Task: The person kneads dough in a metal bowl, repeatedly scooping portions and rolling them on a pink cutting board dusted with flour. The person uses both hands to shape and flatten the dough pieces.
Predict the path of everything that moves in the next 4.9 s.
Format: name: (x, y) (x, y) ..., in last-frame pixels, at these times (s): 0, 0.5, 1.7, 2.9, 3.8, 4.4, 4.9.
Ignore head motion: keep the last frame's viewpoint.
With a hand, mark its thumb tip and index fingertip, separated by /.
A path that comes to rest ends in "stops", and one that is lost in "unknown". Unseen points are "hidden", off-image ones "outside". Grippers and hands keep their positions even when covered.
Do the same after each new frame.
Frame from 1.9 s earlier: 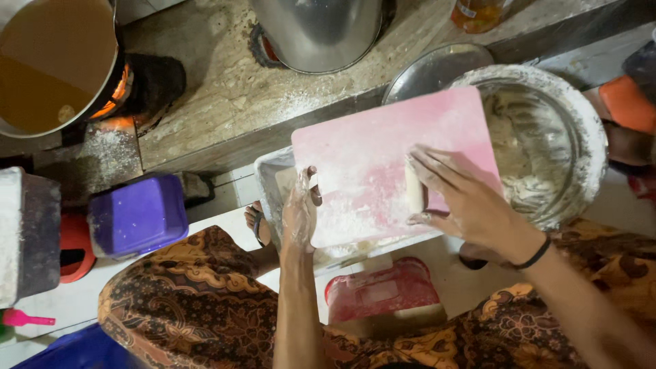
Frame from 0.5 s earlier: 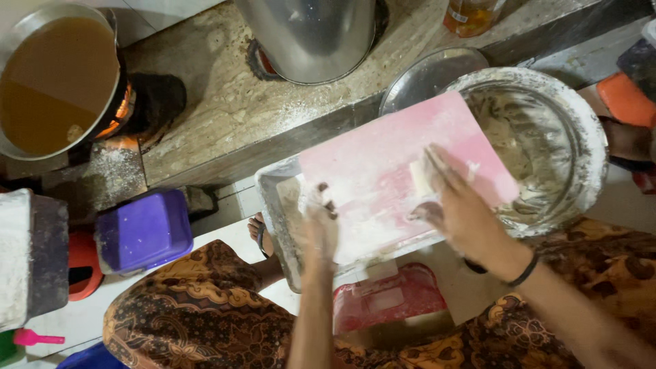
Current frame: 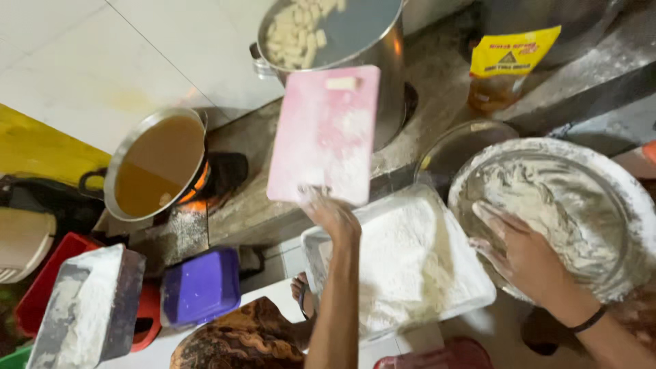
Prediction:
pink cutting board: (324, 135) (357, 194) (405, 211) (405, 211) (418, 218) (430, 218) (418, 229)
small dough piece: hidden hidden (519, 260) (423, 265) (432, 230) (429, 229) (428, 245)
left hand: (306, 204)/(314, 198) (348, 252)/(349, 242) (455, 272)/(451, 262) (403, 258)/(420, 259) (350, 253)/(362, 246) (349, 261)/(358, 255) (337, 250)/(349, 246)
right hand: (479, 254)/(476, 212) (558, 291)/(557, 297) (582, 296)/(573, 279) (476, 271)/(472, 265) (432, 260)/(432, 246) (421, 265)/(425, 228) (431, 273)/(429, 234)

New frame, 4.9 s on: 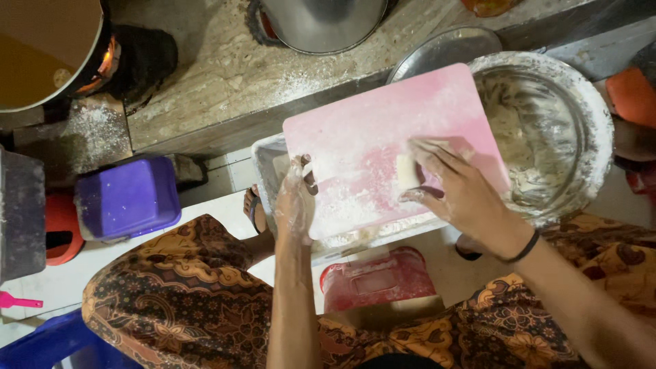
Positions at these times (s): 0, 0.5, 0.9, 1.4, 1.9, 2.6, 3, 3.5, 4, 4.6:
pink cutting board: (395, 152) (290, 46) (249, 5) (374, 128) (377, 127) (377, 127) (377, 127) (377, 127) (377, 127) (400, 142)
small dough piece: (406, 172) outside outside hidden hidden hidden hidden hidden hidden hidden
small dough piece: hidden hidden hidden hidden hidden (469, 181) (476, 187) (398, 174) (434, 166) (425, 154)
dough-coated metal spoon: hidden hidden hidden hidden hidden (499, 188) (516, 190) hidden hidden hidden
left hand: (295, 170)/(309, 165) (292, 152)/(270, 129) (274, 108)/(280, 106) (335, 172)/(335, 161) (374, 214)/(370, 211) (421, 191)/(425, 181) (436, 172)/(440, 177) (395, 171)/(396, 168) (354, 200)/(347, 192) (319, 182)/(328, 170)
right hand: (404, 203)/(409, 159) (436, 168)/(442, 123) (477, 183)/(478, 185) (496, 214)/(496, 223) (497, 198)/(496, 203) (535, 213)/(523, 193) (546, 206)/(545, 199) (519, 215)/(511, 221) (451, 159)/(444, 158) (415, 184)/(413, 162)

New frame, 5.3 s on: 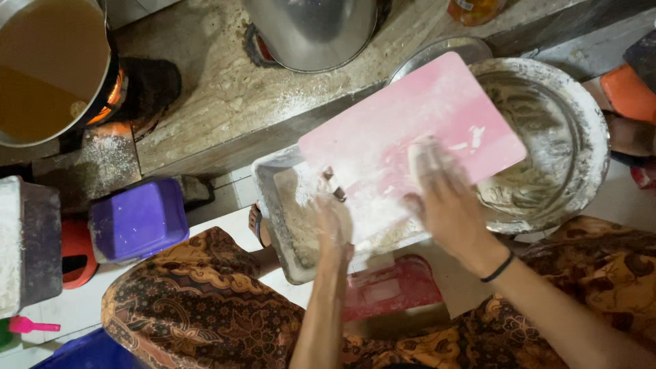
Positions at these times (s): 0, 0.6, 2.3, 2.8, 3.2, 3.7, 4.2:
pink cutting board: (410, 144) (402, 161) (358, 128) (215, 4) (344, 133) (377, 144) (377, 144)
small dough piece: (418, 162) (412, 182) (394, 83) outside hidden hidden hidden
left hand: (317, 202)/(333, 197) (311, 186)/(319, 181) (307, 192)/(308, 182) (229, 82)/(226, 84) (321, 191)/(318, 183) (351, 223)/(345, 219) (384, 226)/(378, 225)
right hand: (403, 208)/(416, 162) (409, 214)/(413, 170) (461, 164)/(470, 105) (461, 188)/(458, 181) (524, 220)/(518, 228) (491, 209)/(492, 217) (495, 217)/(495, 219)

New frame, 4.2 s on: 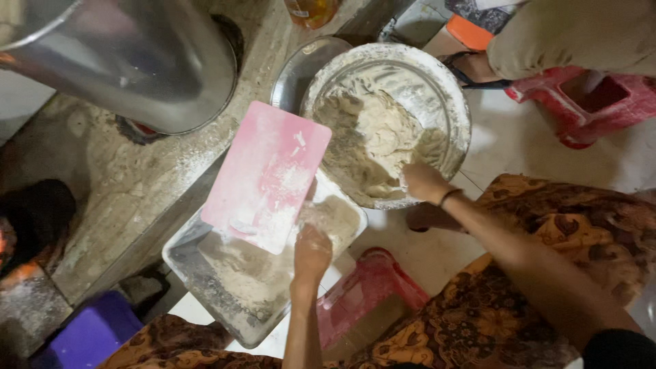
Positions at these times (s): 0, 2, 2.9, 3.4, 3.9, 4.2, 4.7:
pink cutting board: (266, 176) (286, 168) (261, 195) (267, 206) (281, 191) (249, 212) (257, 196)
small dough piece: hidden (290, 179) (265, 203) (282, 221) (283, 188) (288, 199) (268, 163)
left hand: (325, 238)/(320, 239) (250, 236)/(243, 237) (210, 254)/(222, 241) (201, 253)/(216, 240) (227, 245)/(235, 233) (194, 259)/(211, 245) (239, 253)/(245, 237)
right hand: (407, 189)/(409, 190) (295, 210)/(296, 196) (274, 239)/(262, 197) (296, 243)/(276, 209) (296, 237)/(280, 188) (303, 238)/(274, 197) (294, 212)/(272, 163)

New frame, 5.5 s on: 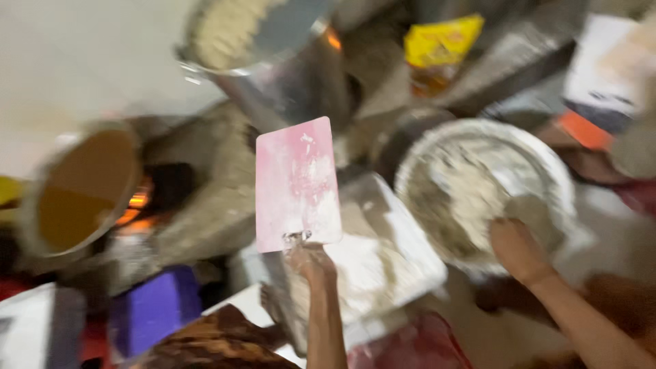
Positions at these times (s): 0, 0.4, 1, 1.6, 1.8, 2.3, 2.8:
pink cutting board: (297, 184) (363, 206) stops
small dough piece: hidden hidden hidden (436, 242) (443, 228) (387, 251) (415, 219)
dough-coated metal spoon: hidden hidden (477, 246) (460, 242) (472, 229) hidden hidden
left hand: (292, 245)/(296, 235) (321, 250)/(306, 254) (397, 285)/(389, 288) (419, 235)/(429, 232) (406, 231)/(418, 231) (367, 238)/(384, 237) (314, 253)/(316, 232)
right hand: (504, 243)/(500, 247) (494, 256)/(498, 266) (482, 256)/(490, 263) (489, 250)/(488, 245) (500, 243)/(494, 238) (446, 250)/(450, 251) (422, 219)/(416, 214)

